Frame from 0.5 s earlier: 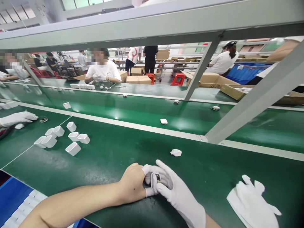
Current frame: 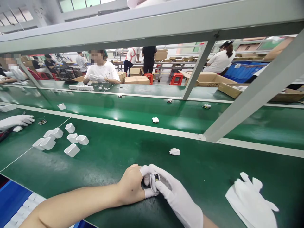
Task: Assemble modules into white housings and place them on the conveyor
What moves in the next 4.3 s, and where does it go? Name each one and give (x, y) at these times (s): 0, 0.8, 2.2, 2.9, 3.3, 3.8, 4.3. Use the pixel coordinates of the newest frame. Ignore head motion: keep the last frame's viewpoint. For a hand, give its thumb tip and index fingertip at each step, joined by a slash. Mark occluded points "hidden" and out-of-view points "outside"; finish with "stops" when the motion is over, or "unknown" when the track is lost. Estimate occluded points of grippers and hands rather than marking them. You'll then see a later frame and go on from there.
circuit module with white pad: (156, 178) (158, 186) (157, 179) (150, 182) stops
circuit module with white pad: (175, 151) (175, 151) (175, 151) (175, 151) (163, 156) (155, 166) (167, 162)
left hand: (157, 189)/(152, 180) (161, 195)/(151, 185) (155, 194)/(149, 185) (145, 189)/(158, 179) (148, 164)/(150, 152) (152, 167)/(153, 164) (146, 159)/(146, 157)
right hand: (153, 178)/(149, 166) (157, 175)/(148, 168) (150, 178)/(144, 168) (173, 164)/(169, 149) (165, 157)/(166, 158) (155, 167)/(155, 165) (165, 161)/(166, 163)

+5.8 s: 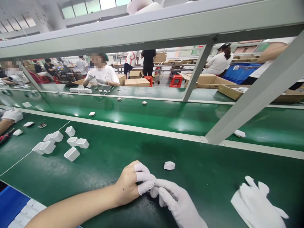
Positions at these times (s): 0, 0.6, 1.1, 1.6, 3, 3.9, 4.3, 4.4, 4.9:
left hand: (154, 184)/(158, 181) (154, 204)/(159, 175) (147, 197)/(154, 179) (153, 203)/(155, 179) (154, 199)/(154, 181) (154, 197)/(153, 183) (155, 200)/(154, 183) stops
right hand: (156, 184)/(151, 193) (158, 176)/(157, 186) (153, 183)/(148, 180) (154, 186)/(149, 186) (160, 185)/(150, 187) (163, 187)/(151, 185) (166, 187)/(154, 186) (164, 188)/(152, 187) (159, 187)/(151, 192)

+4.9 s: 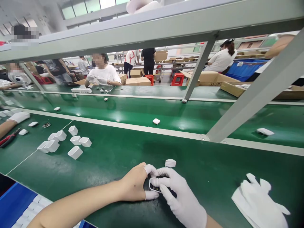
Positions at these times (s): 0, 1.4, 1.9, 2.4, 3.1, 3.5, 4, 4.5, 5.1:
white plastic housing: (155, 185) (157, 185) (155, 125) (85, 111) stops
circuit module with white pad: (155, 186) (157, 186) (154, 123) (85, 109) stops
white plastic housing: (85, 142) (85, 142) (85, 142) (85, 142) (115, 145) (140, 159) stops
circuit module with white pad: (265, 132) (265, 132) (265, 132) (265, 132) (265, 132) (199, 126) (182, 124) (187, 120) (169, 113)
left hand: (157, 197)/(155, 180) (156, 196)/(157, 178) (146, 126)/(145, 123) (135, 128)/(134, 118) (115, 146)/(120, 146) (148, 170)/(152, 167) (144, 166)/(151, 157) (148, 159)/(153, 153) (145, 167)/(149, 150)
right hand: (160, 183)/(152, 188) (169, 169)/(164, 177) (167, 173)/(159, 168) (167, 176)/(159, 172) (163, 180)/(155, 178) (186, 126)/(188, 121) (182, 126)/(180, 121) (183, 121)/(180, 117) (169, 111)/(168, 110)

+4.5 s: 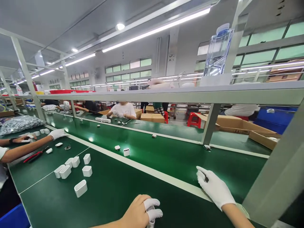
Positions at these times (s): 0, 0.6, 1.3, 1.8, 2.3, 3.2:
white plastic housing: (151, 218) (146, 219) (148, 223) outside outside outside
circuit module with white pad: (203, 177) (180, 164) (168, 220) outside (167, 224) (161, 225)
left hand: (156, 221)/(161, 213) outside/(156, 206) outside/(154, 209) outside/(161, 223) outside/(161, 222) outside/(158, 217)
right hand: (199, 176)/(196, 169) (180, 161)/(179, 158) (171, 221)/(170, 202) outside/(164, 221) (176, 219)/(167, 217) outside/(165, 221)

